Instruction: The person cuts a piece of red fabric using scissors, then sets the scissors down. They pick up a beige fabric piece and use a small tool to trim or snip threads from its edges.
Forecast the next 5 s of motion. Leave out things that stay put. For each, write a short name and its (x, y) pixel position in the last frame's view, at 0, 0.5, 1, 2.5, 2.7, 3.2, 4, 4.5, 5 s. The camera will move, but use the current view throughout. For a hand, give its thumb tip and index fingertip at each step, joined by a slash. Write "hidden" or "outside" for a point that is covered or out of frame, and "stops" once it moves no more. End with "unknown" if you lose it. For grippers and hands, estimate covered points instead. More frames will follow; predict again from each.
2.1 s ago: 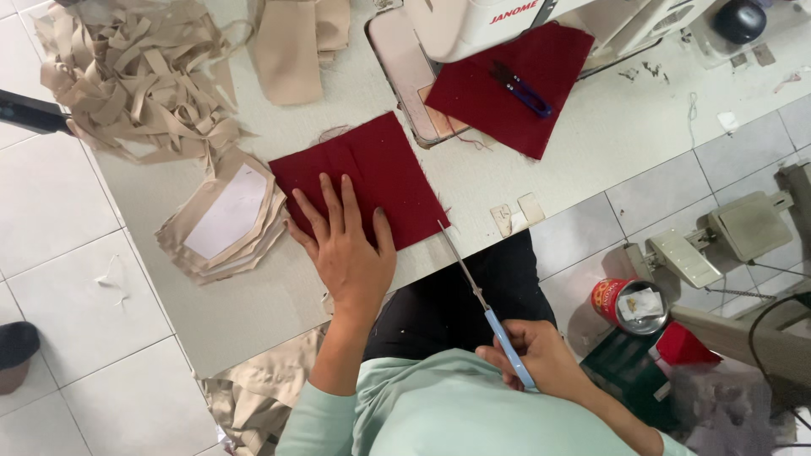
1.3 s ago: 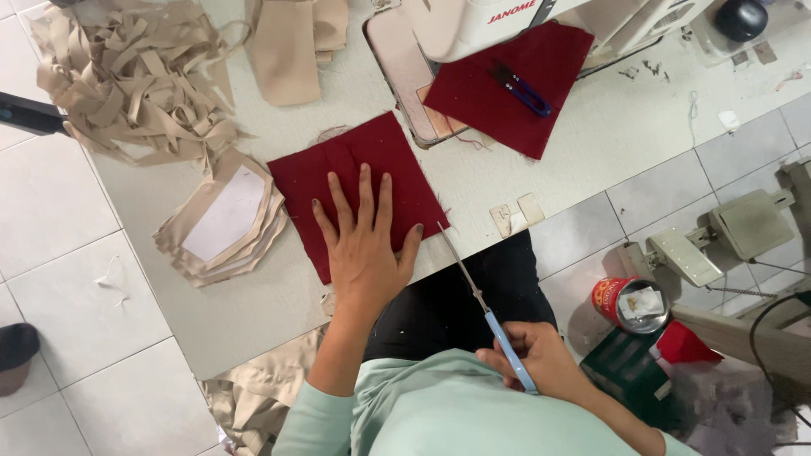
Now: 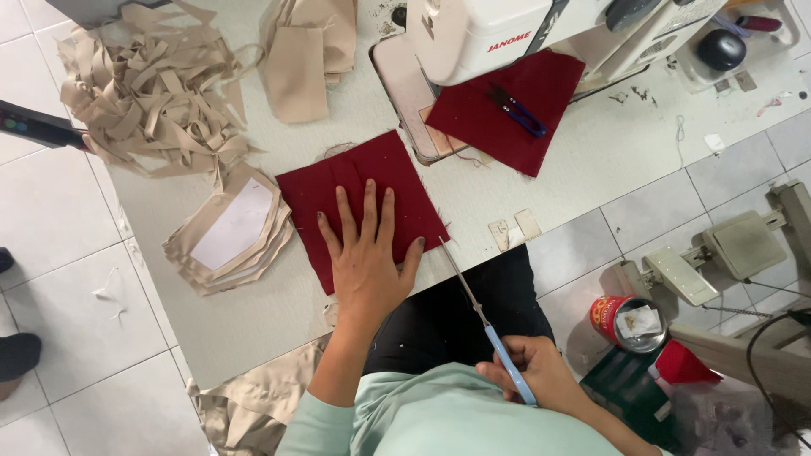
right hand: (476, 367)/(503, 375) (476, 369)/(503, 376) (477, 372)/(502, 376) (471, 362)/(495, 368) (471, 363)/(494, 369) (472, 363)/(494, 369) (469, 361)/(490, 368) stops

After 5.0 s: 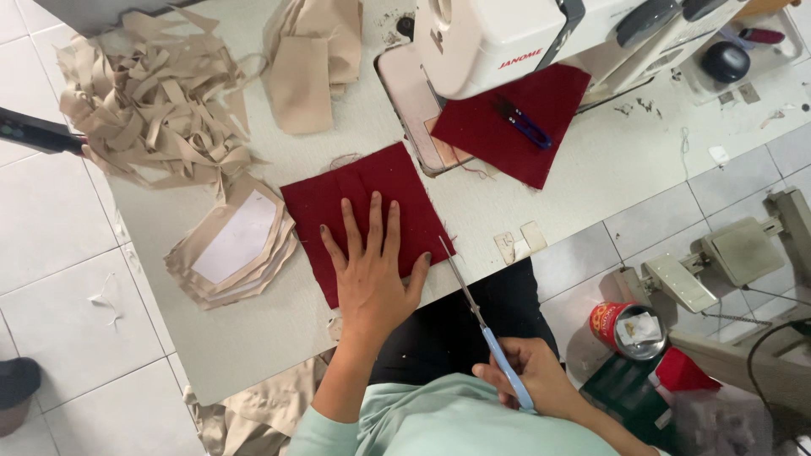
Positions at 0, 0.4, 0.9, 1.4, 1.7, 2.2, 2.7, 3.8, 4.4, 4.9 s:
left hand: (428, 254)/(393, 202) (428, 254)/(392, 201) (391, 248)/(372, 207) (417, 265)/(424, 238) (419, 263)/(425, 240) (398, 252)/(369, 209) (399, 252)/(369, 211) (400, 250)/(369, 211) (398, 251)/(371, 212) (493, 450)/(523, 392)

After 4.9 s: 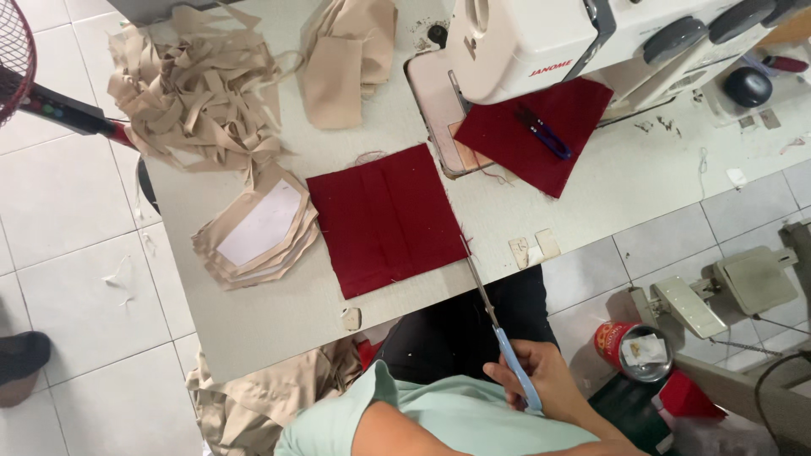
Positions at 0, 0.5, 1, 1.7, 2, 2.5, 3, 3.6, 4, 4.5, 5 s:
red fabric square with seam: (387, 219) (387, 219) (530, 148) (537, 177) (560, 164) (646, 148) (664, 141) (664, 141) (664, 141) (673, 141) (676, 161)
red fabric piece: (537, 133) (537, 133) (537, 133) (537, 133) (533, 126) (581, 144) (586, 123) stops
blue-handled scissors: (497, 324) (554, 319) (636, 283) (550, 174) (560, 159) (681, 139) (523, 164) (546, 137) (503, 129) stops
beige fabric piece with white interfacing: (258, 224) (258, 224) (258, 224) (258, 224) (258, 224) (258, 224) (261, 231) (264, 225) (267, 223) (291, 212) (310, 214)
stack of beige fabric pieces: (258, 234) (258, 234) (258, 234) (258, 234) (258, 234) (258, 234) (256, 244) (259, 237) (264, 235) (285, 220) (299, 222)
left hand: (503, 433)/(533, 383) (482, 296)/(460, 231) (538, 196)/(553, 160) (316, 236)/(279, 199) (318, 233)/(280, 195) (313, 234)/(290, 206) (299, 235)/(302, 225) (314, 236)/(306, 226) (298, 240)/(305, 223) (312, 236)/(313, 250) (347, 231)/(341, 225)
right hand: (484, 366)/(504, 379) (546, 366)/(557, 366) (614, 317)/(614, 334) (529, 220)/(561, 171) (564, 179)/(574, 157) (672, 154)/(692, 130) (546, 211)/(552, 185) (542, 174)/(568, 163) (551, 132)/(534, 121) (640, 131)/(654, 111) (619, 163)/(609, 151)

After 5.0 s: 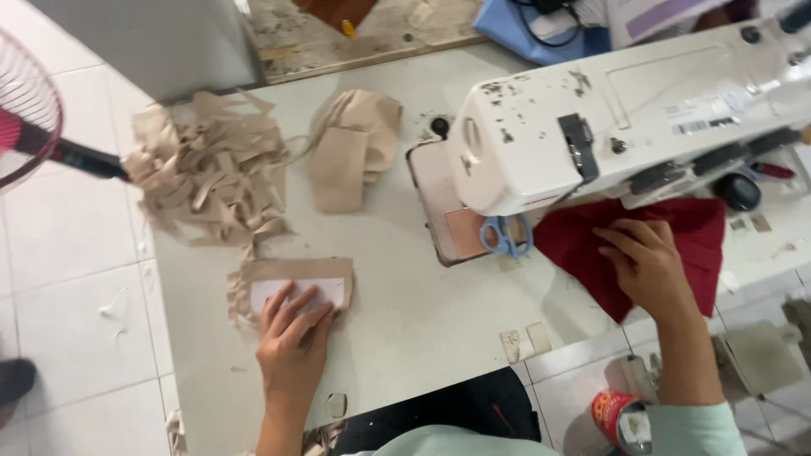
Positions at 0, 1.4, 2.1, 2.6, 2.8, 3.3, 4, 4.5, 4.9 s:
red fabric square with seam: (659, 253) (631, 239) (718, 201) hidden hidden hidden hidden hidden hidden
red fabric piece: (583, 247) (575, 241) (655, 213) hidden hidden hidden hidden hidden hidden
dark blue thread snips: hidden (575, 218) (575, 218) (575, 218) (575, 218) (565, 221) (551, 281) (377, 233) (410, 223)
beige fabric piece with white interfacing: (298, 293) (291, 336) (289, 341) (359, 332) (372, 335) (340, 298) (320, 268) (343, 281) (336, 241)
stack of beige fabric pieces: (285, 303) (259, 306) stops
left hand: (333, 312)/(327, 306) (269, 300)/(300, 290) (270, 297)/(302, 279) (278, 320)/(300, 244) (339, 313)/(311, 247) (306, 276)/(270, 214) (284, 240)/(257, 186) (301, 243)/(271, 189) (299, 251)/(310, 224)
right hand: (605, 245)/(596, 233) (633, 214)/(646, 210) outside/(809, 211) unknown

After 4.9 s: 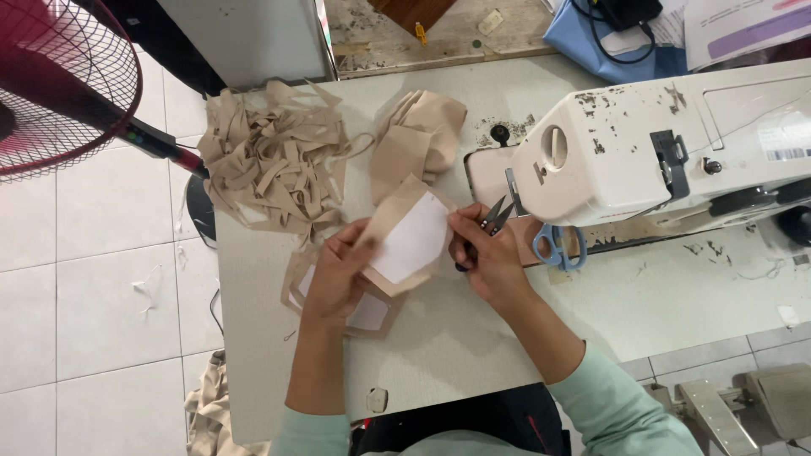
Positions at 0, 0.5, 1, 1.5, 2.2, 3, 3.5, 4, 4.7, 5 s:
dark blue thread snips: (485, 231) (453, 253) (431, 260) (426, 254) (423, 253) hidden hidden hidden hidden hidden
beige fabric piece with white interfacing: (408, 238) (391, 211) (355, 206) (376, 212) (377, 217) (384, 218) stops
left hand: (376, 243)/(386, 218) (407, 227)/(421, 233) (385, 232)/(389, 228) (402, 237)/(402, 227) (407, 238)/(406, 228) (420, 244)/(410, 227) (421, 246)/(412, 228) (414, 245)/(410, 227) (420, 247)/(414, 230) (420, 247)/(414, 229)
right hand: (451, 216)/(458, 214) (414, 247)/(422, 252) (429, 239)/(411, 240) (427, 240)/(412, 241) (426, 239)/(414, 248) (430, 242)/(419, 252) stops

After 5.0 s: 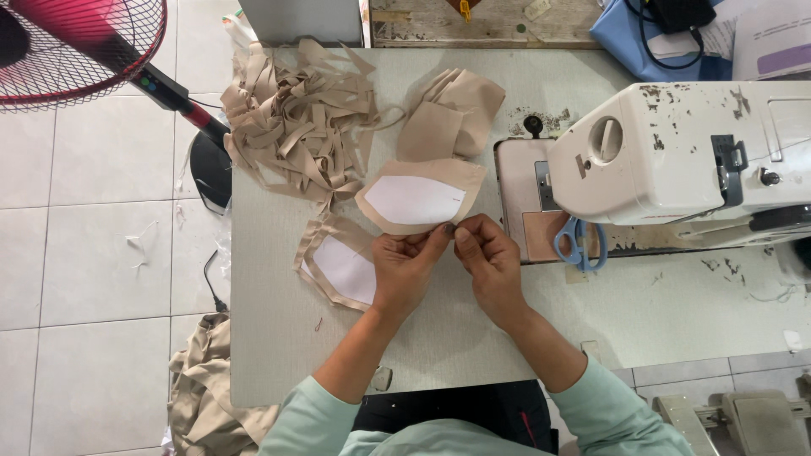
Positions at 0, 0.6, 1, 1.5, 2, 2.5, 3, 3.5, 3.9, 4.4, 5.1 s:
dark blue thread snips: hidden (488, 245) (497, 256) (512, 224) (508, 224) (503, 226) (466, 226) stops
beige fabric piece with white interfacing: (414, 199) (390, 196) (431, 289) (450, 205) (443, 203) (425, 196) stops
left hand: (448, 231)/(443, 212) (387, 237)/(392, 233) (415, 268)/(430, 274) (455, 234)/(452, 209) (445, 227)/(447, 220) (454, 221)/(460, 202) (454, 218)/(453, 207) (458, 222)/(453, 204) (456, 223)/(457, 214) (458, 225)/(453, 223) (462, 227)/(455, 223)
right hand: (461, 229)/(451, 239) (494, 218)/(467, 230) (483, 295)/(451, 257) (474, 218)/(476, 234) (468, 216)/(472, 228) (462, 219)/(464, 227) (471, 220)/(455, 238) (467, 229)/(457, 243) (467, 227)/(456, 246) stops

